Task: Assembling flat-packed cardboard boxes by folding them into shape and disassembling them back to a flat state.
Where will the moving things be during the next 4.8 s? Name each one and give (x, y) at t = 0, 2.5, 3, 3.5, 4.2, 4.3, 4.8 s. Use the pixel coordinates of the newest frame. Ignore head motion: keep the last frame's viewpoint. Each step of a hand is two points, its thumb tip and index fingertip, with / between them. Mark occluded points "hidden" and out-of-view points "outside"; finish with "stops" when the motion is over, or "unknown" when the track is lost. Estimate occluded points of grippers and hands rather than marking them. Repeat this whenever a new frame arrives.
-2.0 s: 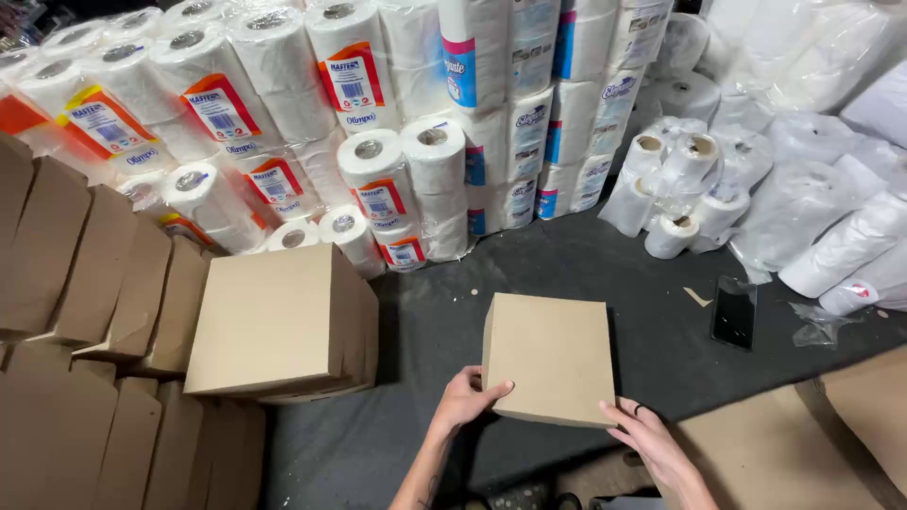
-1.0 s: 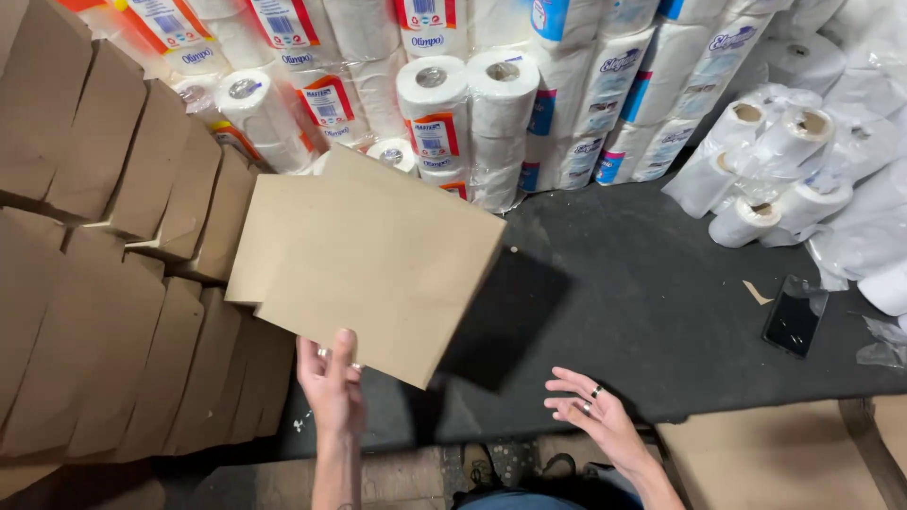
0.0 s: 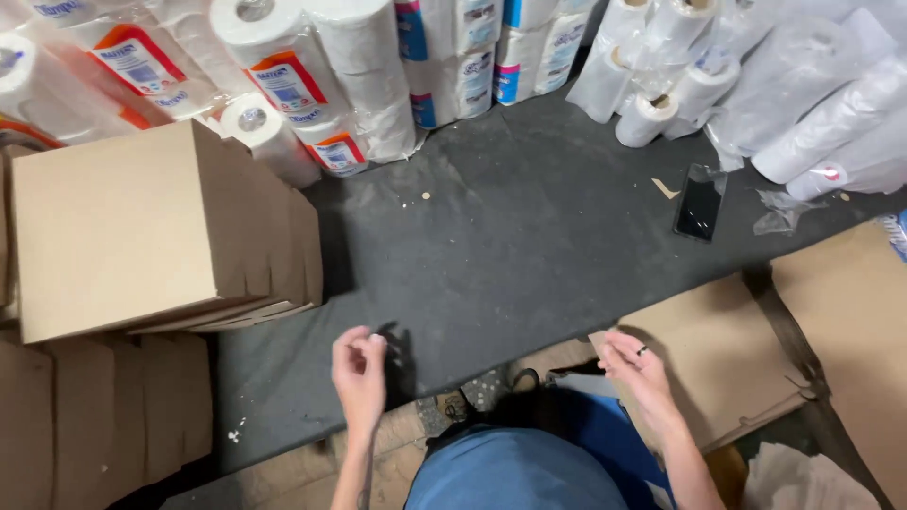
brown cardboard pizza box with vent holes: (857, 333) outside outside outside (522, 251) (519, 252) (531, 248)
right hand: (604, 350)/(602, 339) outside outside outside (467, 311)/(463, 323) (463, 322)/(458, 318) (557, 313)/(553, 311)

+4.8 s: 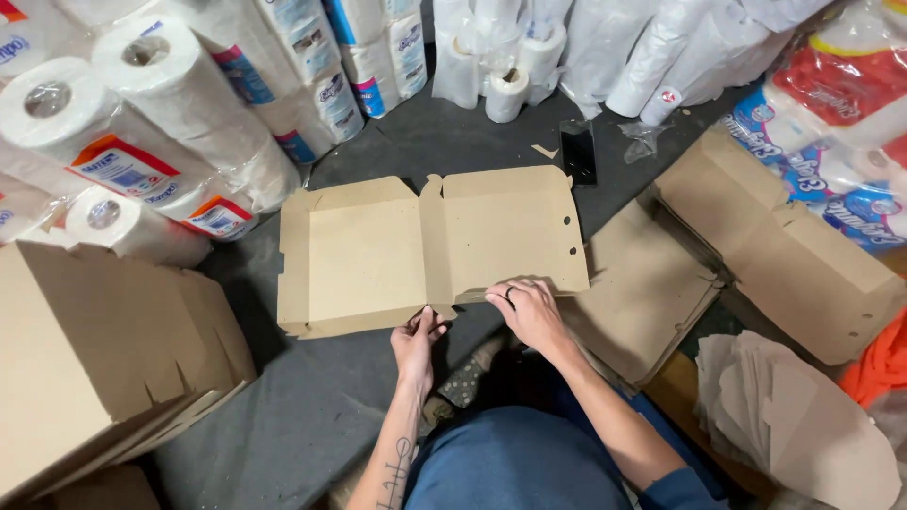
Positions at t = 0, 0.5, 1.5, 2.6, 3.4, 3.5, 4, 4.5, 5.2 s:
brown cardboard pizza box with vent holes: (432, 248) (436, 243) (461, 225) (462, 222) (475, 242) (480, 247) (437, 249) (404, 247) (412, 239)
left hand: (431, 310)/(431, 309) (461, 298)/(436, 290) (472, 356)/(473, 344) (404, 323)/(395, 318) (461, 382)/(482, 372) (423, 371)/(461, 350) (464, 335)/(455, 330) (462, 297)/(451, 295) (462, 296)/(454, 295)
right hand: (488, 296)/(484, 295) (488, 294)/(484, 292) (493, 277)/(487, 287) (426, 312)/(431, 313) (513, 330)/(525, 300) (532, 323)/(536, 290) (557, 260)/(545, 239) (547, 299)/(542, 292) (522, 287)/(521, 292)

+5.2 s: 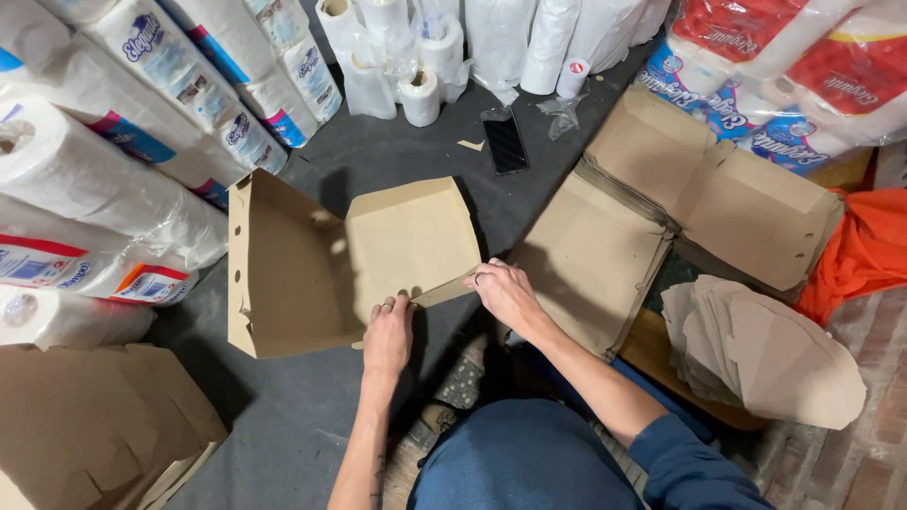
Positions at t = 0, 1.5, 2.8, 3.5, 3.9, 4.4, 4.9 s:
brown cardboard pizza box with vent holes: (351, 262) (396, 252) (355, 240) stops
left hand: (415, 306)/(408, 307) (387, 323)/(391, 324) (435, 324)/(424, 327) (415, 329)/(417, 324) (364, 379)/(340, 365) (328, 378)/(333, 373) (340, 368)/(344, 364)
right hand: (470, 284)/(471, 289) (409, 312)/(420, 317) (437, 321)/(434, 306) (448, 323)/(445, 322) (433, 327)/(442, 326) (437, 327)/(435, 318) (437, 327)/(439, 327)

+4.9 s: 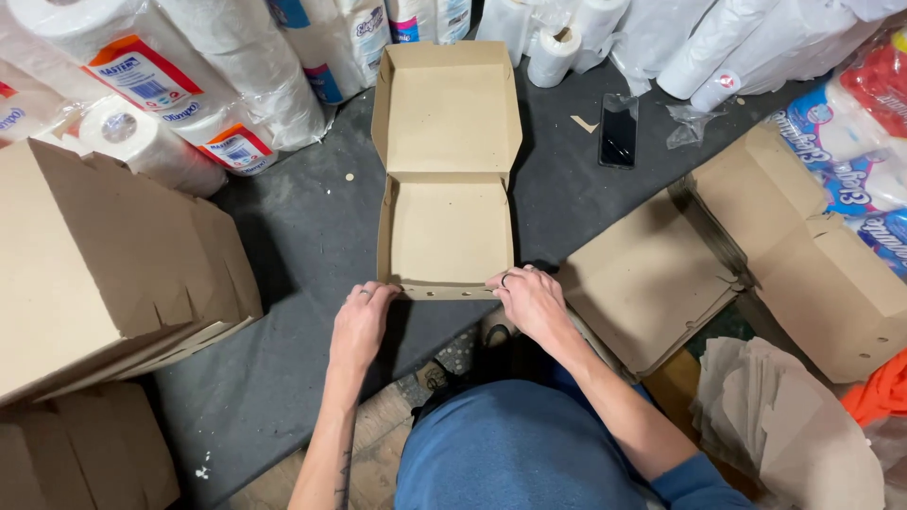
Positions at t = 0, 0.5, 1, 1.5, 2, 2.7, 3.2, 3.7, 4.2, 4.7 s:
brown cardboard pizza box with vent holes: (448, 176) (447, 173) (444, 176) (444, 231) (444, 238) (446, 239) (435, 234) (238, 259) outside outside
left hand: (392, 297)/(396, 295) (393, 294)/(397, 287) (378, 312)/(397, 301) (375, 291)/(385, 279) (389, 271)/(377, 270) (402, 284)/(377, 279) (372, 298)/(350, 283) (217, 388)/(179, 374) outside (25, 397)/(40, 412)
right hand: (495, 293)/(496, 293) (488, 288)/(491, 278) (499, 153)/(509, 139) (528, 218)/(523, 210) (499, 269)/(520, 260) (498, 272)/(511, 268) (483, 304)/(498, 270) (468, 322)/(462, 286) (461, 331)/(454, 302) (486, 328)/(481, 308)

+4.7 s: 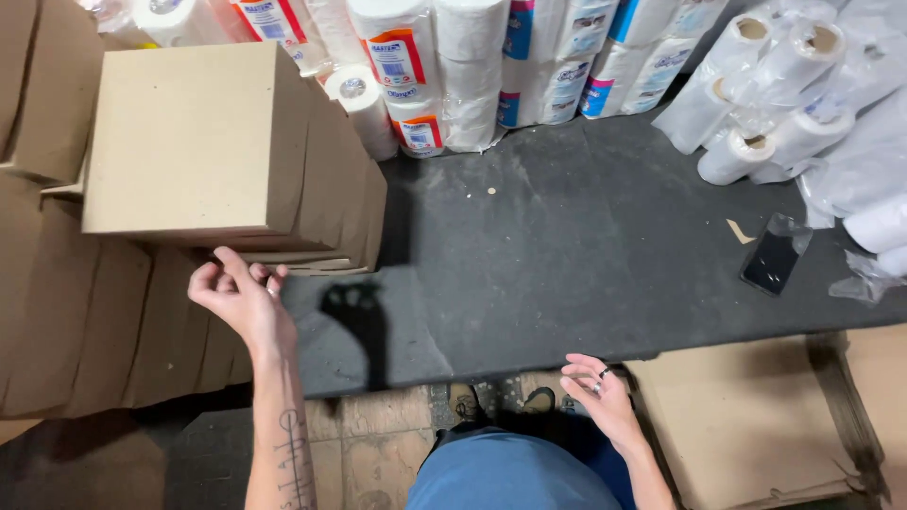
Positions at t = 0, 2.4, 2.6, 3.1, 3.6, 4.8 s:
unfolded brown cardboard box with vent holes: (879, 411) outside outside (801, 211) (588, 261) (599, 265)
left hand: (229, 253)/(228, 269) (479, 375)/(472, 365) (487, 379)/(480, 370) (499, 383)/(492, 378) (504, 379)/(496, 375) (579, 327)/(554, 305)
right hand: (566, 382)/(569, 361) outside outside (788, 325)/(747, 334) (535, 323)/(527, 335) (609, 343)/(609, 324)

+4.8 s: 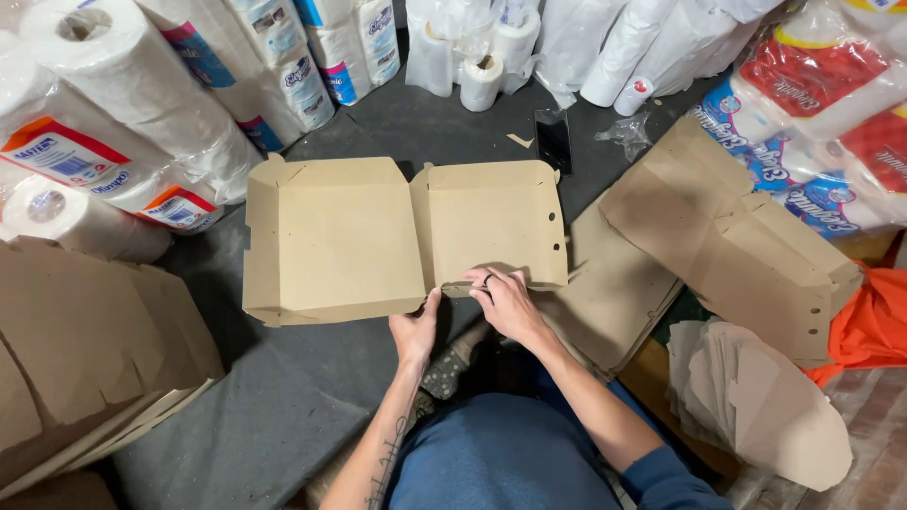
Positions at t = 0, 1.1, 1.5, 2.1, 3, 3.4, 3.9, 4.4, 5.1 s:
unfolded brown cardboard box with vent holes: (414, 238) (437, 216) (444, 213) (446, 207) (441, 220) (431, 249) (381, 254) (350, 246) (346, 244)
left hand: (443, 292)/(415, 287) (483, 315)/(474, 306) (383, 341)/(375, 327) (364, 320)/(363, 318) (407, 349)/(393, 356) (417, 369)/(428, 352) (417, 334)/(403, 330) (424, 298)/(408, 299) (420, 302)/(411, 300)
right hand: (471, 291)/(462, 276) (480, 265)/(475, 274) (446, 310)/(434, 294) (409, 297)/(408, 299) (457, 316)/(488, 296) (501, 296)/(494, 260) (463, 264)/(454, 242) (490, 288)/(489, 286) (469, 292)/(480, 292)

